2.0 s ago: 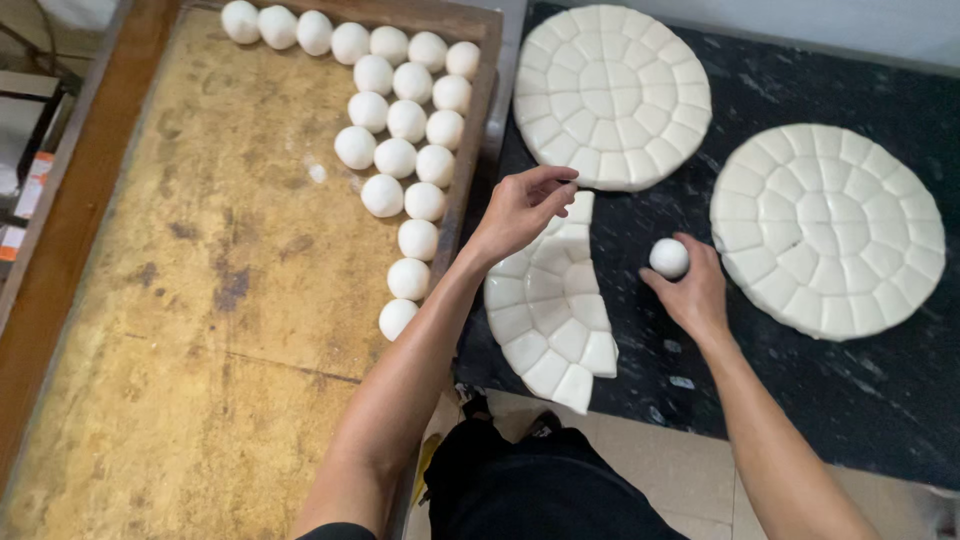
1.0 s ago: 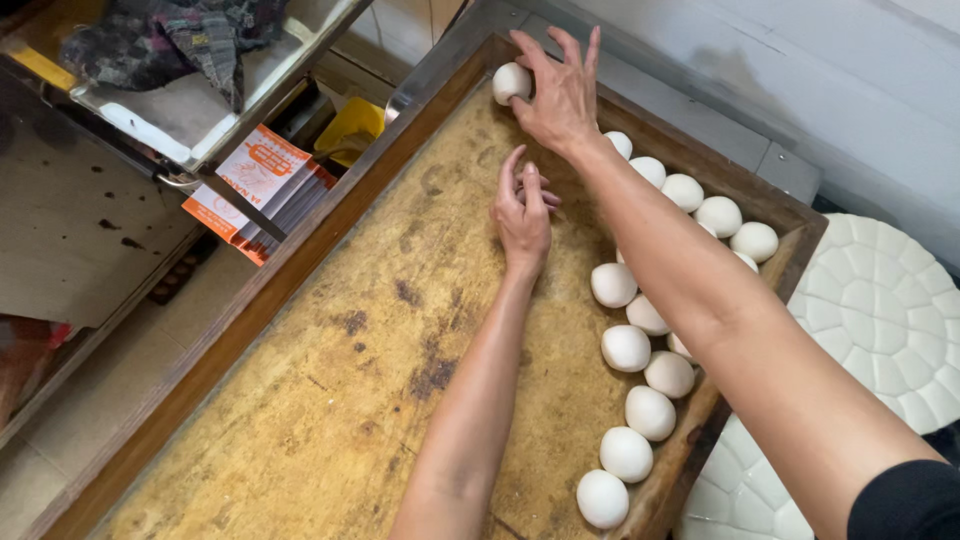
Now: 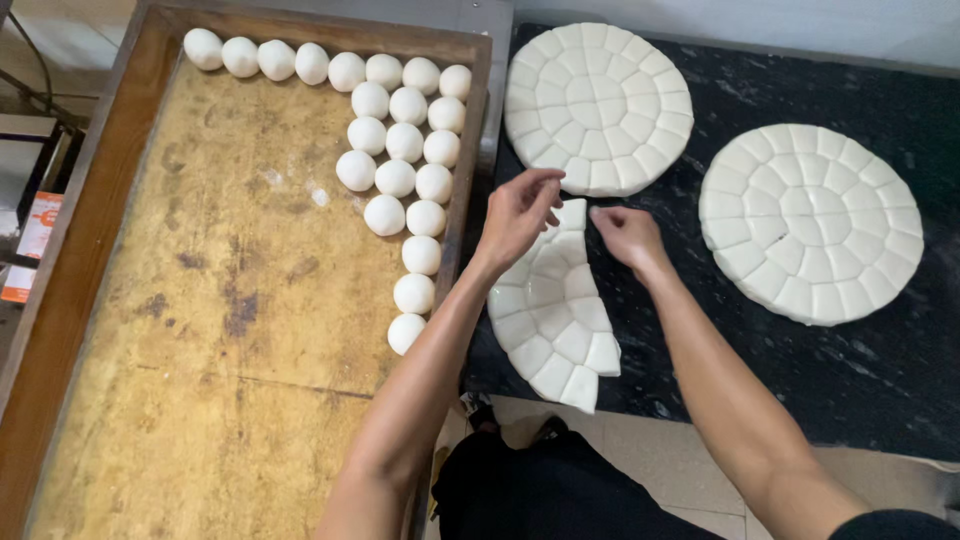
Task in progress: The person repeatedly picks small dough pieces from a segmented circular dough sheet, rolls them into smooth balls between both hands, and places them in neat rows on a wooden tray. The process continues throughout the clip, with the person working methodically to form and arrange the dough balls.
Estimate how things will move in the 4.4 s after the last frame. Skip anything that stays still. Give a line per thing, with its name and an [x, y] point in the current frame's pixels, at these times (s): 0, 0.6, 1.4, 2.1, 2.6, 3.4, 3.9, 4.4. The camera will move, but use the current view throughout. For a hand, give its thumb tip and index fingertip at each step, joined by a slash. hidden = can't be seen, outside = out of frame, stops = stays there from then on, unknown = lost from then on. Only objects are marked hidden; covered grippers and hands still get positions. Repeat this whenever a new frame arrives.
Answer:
white dough ball: [571, 214] [717, 157] [669, 289] [647, 235] [654, 229] [642, 290] [642, 283] [658, 251]
left hand: [553, 186]/[561, 178] [588, 270]/[580, 264] [596, 241]/[597, 227] [602, 227]/[601, 211] [602, 227]/[602, 211] [600, 226]/[600, 210] [598, 222]/[597, 204] [584, 209]/[584, 194]
right hand: [592, 208]/[597, 212] [701, 153]/[724, 132] [652, 285]/[668, 274] [625, 225]/[643, 222] [633, 215]/[650, 218] [628, 286]/[637, 275] [628, 277]/[640, 266] [636, 263]/[665, 232]

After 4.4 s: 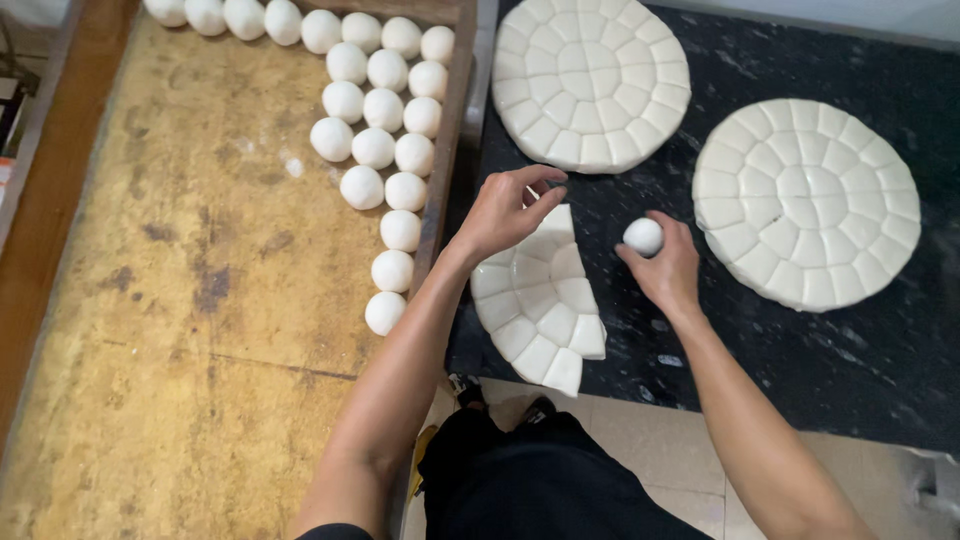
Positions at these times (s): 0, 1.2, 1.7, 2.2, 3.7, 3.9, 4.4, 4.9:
white dough ball: [643, 235] [311, 68] stops
white dough ball: [557, 224] [557, 224] [554, 217] [661, 187] [656, 216] [614, 251] [612, 243] [613, 233]
left hand: [561, 194]/[562, 177] [370, 83]/[379, 72] [540, 187]/[542, 181] [534, 218]/[533, 222] [581, 212]/[579, 204] stops
right hand: [619, 249]/[649, 216] [433, 59]/[435, 22] [538, 226]/[561, 217] [654, 180]/[684, 163] [632, 203]/[647, 204] [595, 252]/[606, 244] [589, 240]/[603, 237] [587, 227]/[603, 228]

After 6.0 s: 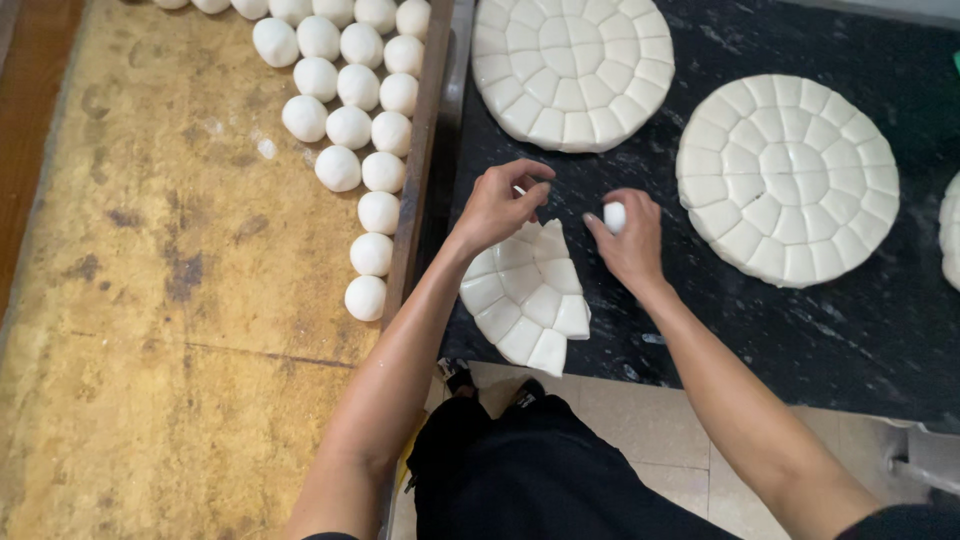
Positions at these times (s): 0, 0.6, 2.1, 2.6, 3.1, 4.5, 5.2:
white dough ball: [614, 216] [392, 62] [236, 33] stops
white dough ball: [549, 240] [549, 240] [549, 240] [590, 244] [644, 217] [598, 217] [614, 257]
left hand: [545, 188]/[549, 175] [286, 79]/[296, 68] [542, 212]/[547, 206] [537, 219]/[541, 210] [544, 195]/[545, 188] [556, 175]/[549, 161] [547, 164]/[549, 159]
right hand: [591, 216]/[609, 198] [358, 87]/[347, 28] [573, 247]/[577, 233] [578, 259]/[601, 242] [636, 206]/[653, 190] [578, 214]/[593, 210] [597, 251]/[608, 243]

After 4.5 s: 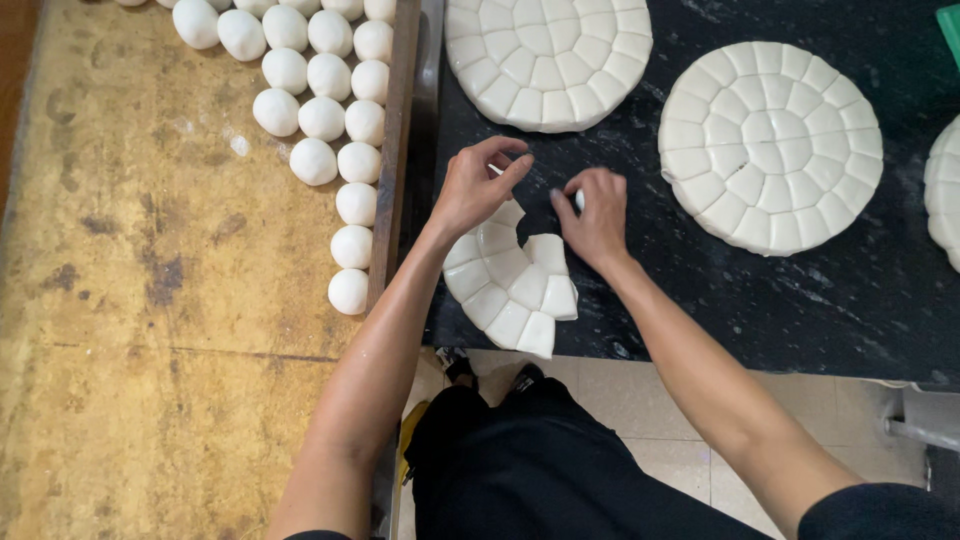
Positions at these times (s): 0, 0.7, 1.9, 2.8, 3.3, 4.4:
white dough ball: [579, 199] [597, 239] [622, 163] [269, 27] outside [147, 25]
left hand: [531, 160]/[525, 146] [522, 150]/[524, 144] [521, 148]/[519, 138] [187, 60]/[202, 47] [152, 73]/[164, 60] [533, 221]/[536, 209]
right hand: [559, 198]/[574, 193] [580, 235]/[590, 226] [597, 153]/[611, 157] [275, 60]/outside [113, 13]/outside [539, 296]/[556, 268]

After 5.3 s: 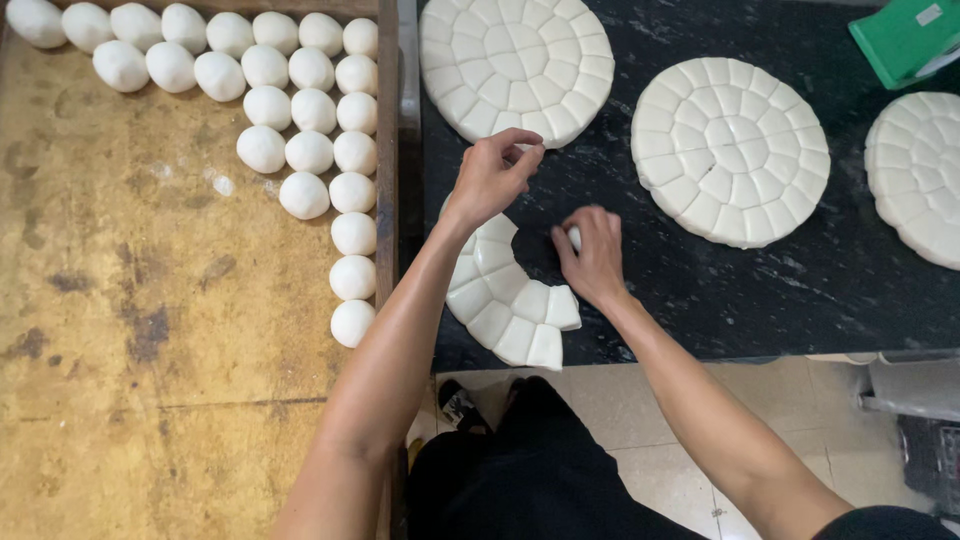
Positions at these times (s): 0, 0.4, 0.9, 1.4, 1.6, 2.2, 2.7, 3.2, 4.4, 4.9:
white dough ball: [574, 239] [586, 193] [586, 180] [596, 178] [569, 239] [585, 229] [591, 221] [598, 197] [308, 228] [308, 228]
white dough ball: hidden hidden hidden hidden hidden hidden hidden [469, 183] [476, 179] [601, 164]
left hand: [541, 150]/[540, 142] [541, 146]/[538, 138] [536, 142]/[533, 133] [536, 142]/[532, 132] [533, 142]/[529, 133] [531, 144]/[526, 132] [524, 146]/[519, 133] [443, 124]/[448, 110] [426, 133]/[433, 121] [496, 160]/[492, 155]
right hand: [558, 232]/[568, 226] [559, 183]/[577, 182] [562, 171]/[582, 172] [567, 175]/[584, 174] [554, 233]/[565, 226] [569, 222]/[580, 211] [574, 218]/[588, 206] [582, 218]/[600, 182] [469, 183]/[483, 181] [582, 159]/[587, 149]

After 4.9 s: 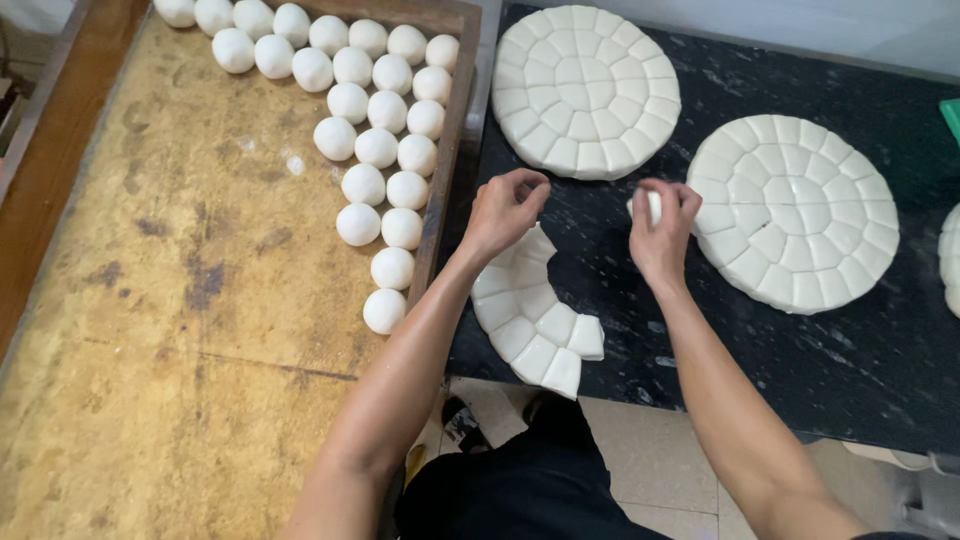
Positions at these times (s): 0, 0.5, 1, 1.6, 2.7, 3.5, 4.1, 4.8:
white dough ball: [650, 207] [606, 246] [605, 229] [603, 235] [608, 251] [657, 240] [559, 230] [339, 273]
left hand: [547, 188]/[544, 182] [566, 188]/[562, 179] [568, 188]/[565, 177] [574, 190]/[569, 179] [581, 196]/[575, 183] [581, 199]/[575, 187] [388, 168]/[399, 156] [274, 221]/[281, 204]
right hand: [631, 199]/[638, 190] [587, 236]/[601, 235] [580, 221]/[597, 219] [580, 232]/[596, 226] [591, 248]/[603, 242] [638, 228]/[654, 226] [547, 252]/[553, 207] [396, 243]/[378, 181]

